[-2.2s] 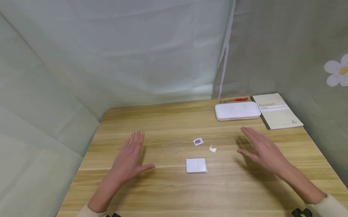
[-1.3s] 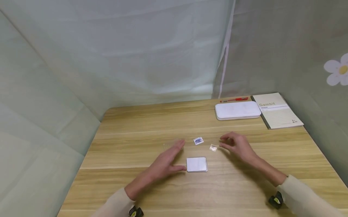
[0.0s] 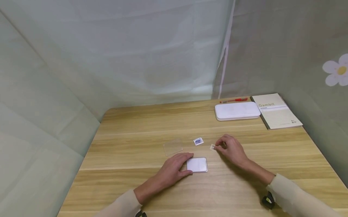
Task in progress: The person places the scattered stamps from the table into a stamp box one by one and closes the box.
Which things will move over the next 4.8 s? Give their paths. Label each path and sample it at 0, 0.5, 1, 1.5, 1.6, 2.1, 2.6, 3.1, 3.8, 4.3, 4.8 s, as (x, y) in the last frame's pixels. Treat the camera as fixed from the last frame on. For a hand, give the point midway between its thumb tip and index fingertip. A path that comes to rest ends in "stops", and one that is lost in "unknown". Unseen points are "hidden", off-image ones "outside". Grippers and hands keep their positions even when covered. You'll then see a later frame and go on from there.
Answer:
beige postage stamp: (213, 147) (213, 147) (213, 147) (211, 147) (210, 148) (208, 152) (205, 160) (203, 163) stops
right hand: (210, 147) (210, 148) (210, 147) (207, 148) (207, 148) (202, 151) (199, 158) (197, 163) stops

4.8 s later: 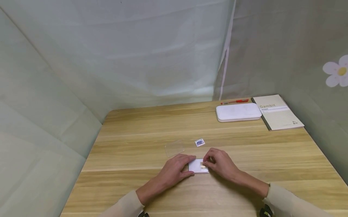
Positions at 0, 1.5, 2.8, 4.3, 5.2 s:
right hand: (198, 164) (199, 163) (199, 163) (197, 146) (197, 141)

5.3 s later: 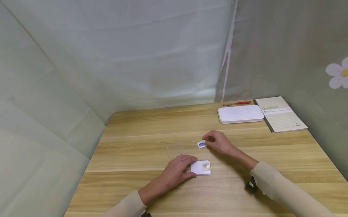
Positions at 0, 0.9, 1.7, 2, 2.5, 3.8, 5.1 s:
blue and white postage stamp: (202, 144) (202, 144) (200, 145) (201, 144) (201, 143) (200, 154) (197, 167)
right hand: (199, 142) (199, 143) (197, 143) (197, 143) (198, 142) (198, 154) (194, 166)

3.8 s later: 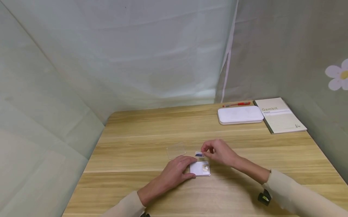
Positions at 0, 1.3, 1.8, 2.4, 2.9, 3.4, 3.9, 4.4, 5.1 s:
blue and white postage stamp: (200, 154) (196, 168) stops
right hand: (197, 154) (193, 167) stops

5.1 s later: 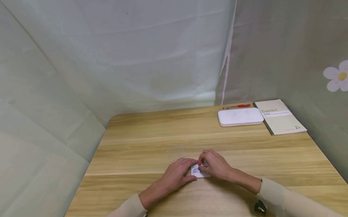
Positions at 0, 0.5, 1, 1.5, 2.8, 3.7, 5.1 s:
clear plastic box lid: (177, 153) (177, 153) (177, 153) (177, 153) (177, 153) (179, 152) (197, 157)
left hand: (192, 170) (192, 171) (192, 170) (184, 163) (165, 155) (165, 154) (184, 158)
right hand: (194, 168) (196, 165) (200, 162) (201, 154) (180, 150) (178, 150) (198, 157)

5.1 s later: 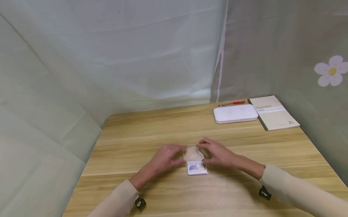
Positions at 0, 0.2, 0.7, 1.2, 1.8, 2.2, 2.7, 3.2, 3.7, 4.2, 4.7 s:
clear plastic box lid: (193, 154) (195, 156) (197, 162) (197, 166) stops
left hand: (180, 155) (182, 158) (184, 163) (185, 166) stops
right hand: (194, 154) (196, 156) (198, 163) (198, 166) stops

